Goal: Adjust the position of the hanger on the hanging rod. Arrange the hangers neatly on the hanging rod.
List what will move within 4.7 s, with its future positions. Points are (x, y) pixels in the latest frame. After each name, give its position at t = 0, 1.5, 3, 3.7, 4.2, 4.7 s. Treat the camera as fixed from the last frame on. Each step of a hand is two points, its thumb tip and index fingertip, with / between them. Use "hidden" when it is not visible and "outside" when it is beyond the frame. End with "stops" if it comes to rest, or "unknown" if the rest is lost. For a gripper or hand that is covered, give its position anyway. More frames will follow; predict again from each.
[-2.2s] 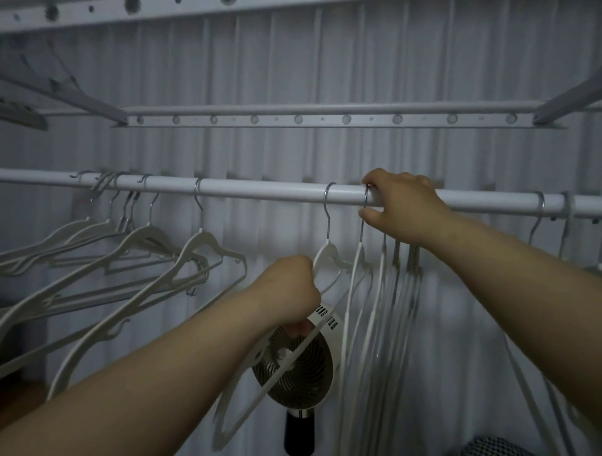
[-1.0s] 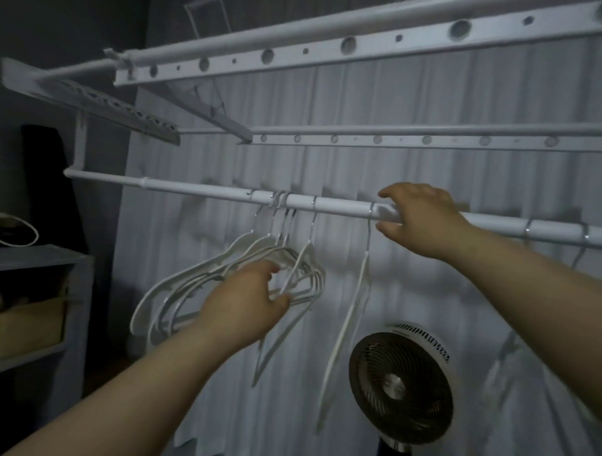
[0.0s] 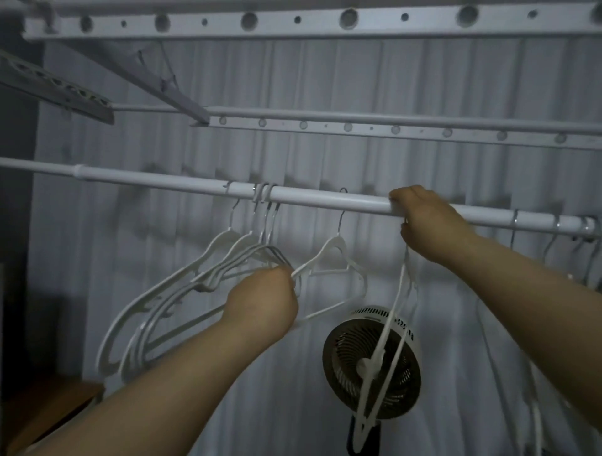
white plastic hanger: (388, 343) outside (483, 361) (472, 351) (442, 350) (433, 345)
white plastic hanger: (310, 287) outside (296, 370) (351, 336) (367, 345) (395, 350)
left hand: (280, 276)/(284, 281) outside (322, 308)/(333, 287) (364, 277)/(363, 276) (381, 293)/(378, 276) (368, 266)/(354, 236)
right hand: (408, 218)/(389, 194) (229, 349)/(250, 391) (438, 210)/(426, 218) (417, 226)/(409, 198) (413, 229)/(406, 191) (411, 230)/(406, 195)

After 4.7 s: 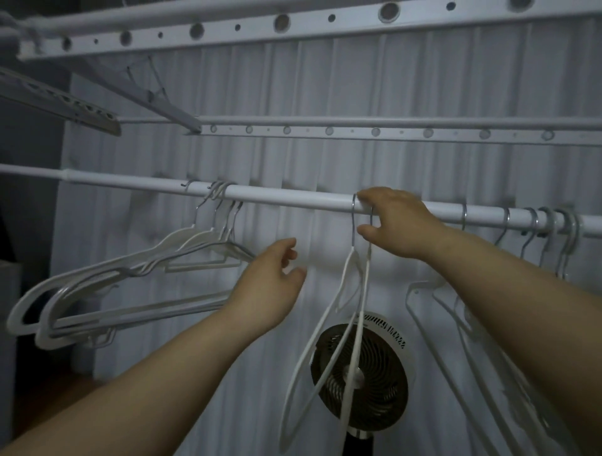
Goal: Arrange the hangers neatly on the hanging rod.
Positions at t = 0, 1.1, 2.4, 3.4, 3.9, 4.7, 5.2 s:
white plastic hanger: (359, 338) (329, 333) (351, 339) hidden hidden hidden (423, 367)
white plastic hanger: (325, 343) (308, 327) (331, 339) hidden hidden hidden (368, 356)
silver wire hanger: (160, 287) (175, 281) (241, 268) outside hidden (134, 423) (240, 322)
left hand: (300, 258)/(294, 230) (125, 278)/(127, 272) (232, 221)/(227, 233) outside outside (189, 329)/(208, 305) (267, 251)/(271, 228)
right hand: (353, 224)/(352, 190) (325, 216)/(317, 186) (324, 224)/(316, 186) (89, 307)/(90, 326) outside (316, 235)/(311, 214) (346, 220)/(341, 181)

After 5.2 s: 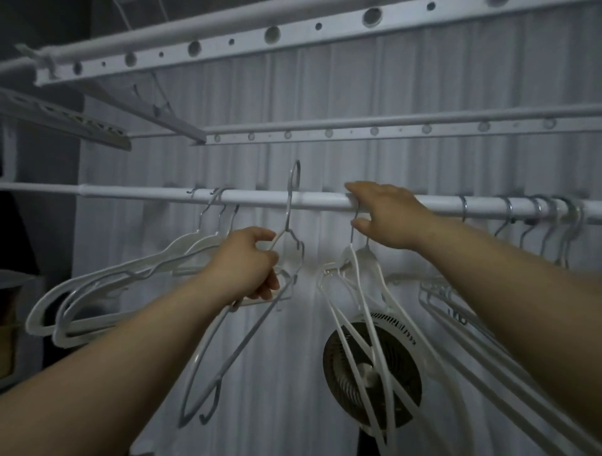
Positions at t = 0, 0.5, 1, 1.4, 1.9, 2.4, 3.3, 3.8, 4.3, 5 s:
white plastic hanger: (409, 343) (412, 333) (362, 330) (343, 319) (332, 301) (353, 318) (342, 344) (324, 342) stops
white plastic hanger: (362, 338) (365, 335) (331, 340) (322, 323) (320, 309) (323, 323) (322, 344) (302, 339) stops
silver wire hanger: (249, 320) (278, 335) (287, 345) (292, 328) (310, 313) (309, 322) (304, 339) (258, 353) stops
silver wire hanger: (160, 287) (160, 287) (160, 287) (160, 287) (180, 276) (204, 282) (236, 329) (142, 367) (4, 422) outside
left hand: (272, 251)/(276, 229) (303, 267)/(307, 246) (322, 263)/(315, 252) (236, 249)/(249, 238) (166, 259)/(169, 244) (182, 261)/(182, 268) (218, 308)/(207, 326) (63, 381)/(47, 407) outside outside
right hand: (348, 218)/(341, 180) (351, 219)/(342, 190) (349, 223)/(340, 189) (324, 216)/(316, 173) (293, 209)/(293, 187) (301, 209)/(298, 184) (299, 220)/(291, 188) (189, 246)/(199, 257) (45, 248)/(32, 279) (23, 228)/outside

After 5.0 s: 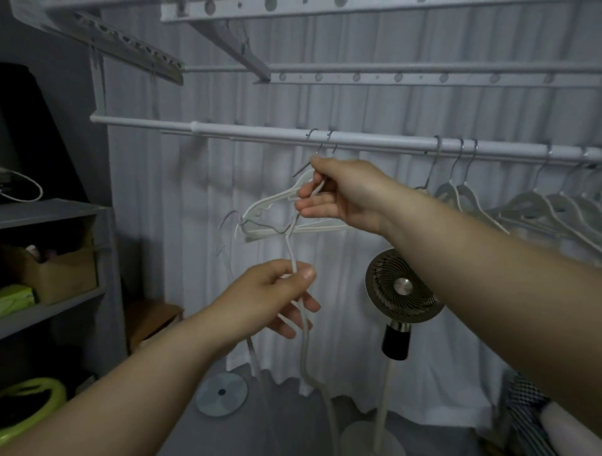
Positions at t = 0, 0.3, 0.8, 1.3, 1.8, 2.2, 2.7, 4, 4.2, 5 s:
white plastic hanger: (480, 212) (480, 212) (480, 212) (480, 212) (480, 212) (551, 199) (537, 206) (466, 224) stops
white plastic hanger: (453, 199) (453, 199) (453, 199) (453, 199) (453, 199) (516, 213) (518, 210) (447, 210) (450, 207) (455, 227)
silver wire hanger: (423, 193) (423, 193) (423, 193) (423, 193) (468, 231) (467, 231) (468, 226) (427, 226) (431, 222) (438, 225)
silver wire hanger: (282, 310) (248, 304) (116, 241) (169, 207) (355, 221) (390, 228) (417, 229) (411, 227) (416, 222) (418, 222)
white plastic hanger: (306, 209) (306, 209) (306, 209) (306, 209) (306, 209) (306, 209) (306, 209) (329, 204) (342, 197) (325, 243)
left hand: (317, 267)/(322, 271) (276, 244)/(284, 230) (152, 144)/(184, 143) (213, 125)/(252, 127) (354, 170)/(374, 174) (385, 185)/(388, 177) (404, 190)/(414, 187) (310, 190)/(314, 197) (325, 185)/(326, 192) (279, 220)/(288, 230)
right hand: (306, 156)/(312, 180) (318, 156)/(315, 174) (359, 181)/(359, 188) (360, 173)/(355, 179) (445, 166)/(441, 149) (436, 159)/(430, 132) (437, 153)/(430, 137) (403, 143)/(402, 134) (400, 145)/(399, 132) (348, 174)/(332, 159)

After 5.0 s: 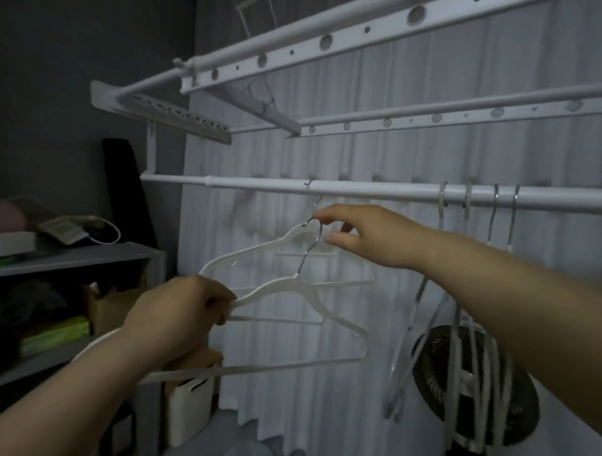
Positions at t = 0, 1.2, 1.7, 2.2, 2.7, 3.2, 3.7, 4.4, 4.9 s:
white plastic hanger: (503, 348) (503, 348) (503, 348) (503, 348) (503, 348) (537, 342) (567, 330) (386, 315) (386, 315)
white plastic hanger: (482, 348) (482, 348) (482, 348) (482, 348) (474, 349) (507, 341) (516, 331) (431, 314) (431, 314)
silver wire hanger: (451, 348) (451, 348) (451, 348) (451, 348) (445, 345) (473, 344) (478, 323) (441, 312) (428, 314)
silver wire hanger: (412, 338) (412, 338) (412, 338) (412, 338) (412, 338) (439, 339) (396, 332) (419, 319) (409, 320)
white plastic hanger: (263, 329) outside outside (241, 432) (323, 317) (385, 309) (382, 308) (352, 293) (363, 298)
left hand: (227, 289)/(238, 303) outside/(151, 409) (113, 440)/(128, 455) (274, 379)/(289, 375) (344, 253)/(349, 268) (390, 258)/(393, 276) (394, 262)/(390, 280) (278, 251)/(263, 258) (272, 239)/(266, 254)
right hand: (317, 234)/(304, 215) (125, 266)/(106, 274) (204, 254)/(193, 274) (389, 304)/(382, 305) (447, 232)/(439, 191) (451, 223)/(437, 183) (451, 220)/(435, 181) (384, 208)/(383, 176) (386, 211)/(382, 181)

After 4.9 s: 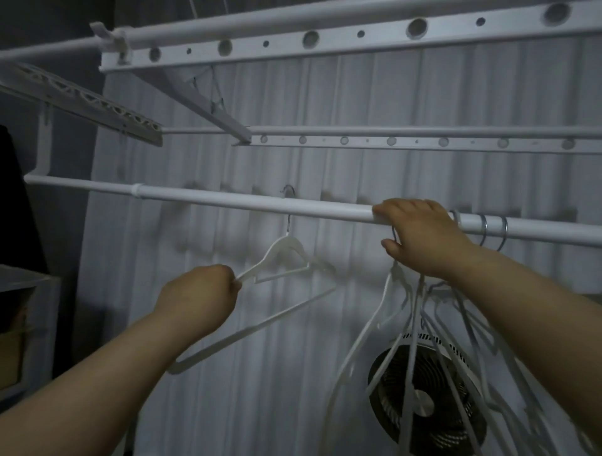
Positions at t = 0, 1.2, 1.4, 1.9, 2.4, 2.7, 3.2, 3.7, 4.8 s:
silver wire hanger: (451, 367) (445, 341) (445, 341) (445, 341) (445, 341) (445, 341) (445, 341) (445, 341) (535, 418)
silver wire hanger: (414, 367) (413, 320) (413, 320) (413, 320) (413, 320) (413, 320) (413, 320) (412, 354) (453, 397)
white plastic hanger: (367, 348) (370, 370) (370, 370) (370, 370) (370, 370) (370, 370) (370, 370) (387, 348) (443, 386)
white plastic hanger: (254, 296) (220, 396) outside outside outside (160, 439) (261, 351) (317, 338) (349, 351)
left hand: (237, 271)/(228, 289) (90, 402)/(94, 440) outside outside outside/(148, 350) (203, 413)/(219, 348) (298, 299)/(312, 294) (338, 288)/(348, 285) (353, 269)/(367, 266)
right hand: (376, 238)/(367, 203) (273, 282)/(264, 233) (208, 323)/(193, 304) outside (154, 290)/(118, 330) (226, 264)/(209, 286) (328, 219)/(323, 229) (379, 219)/(380, 204) (397, 244)/(390, 208)

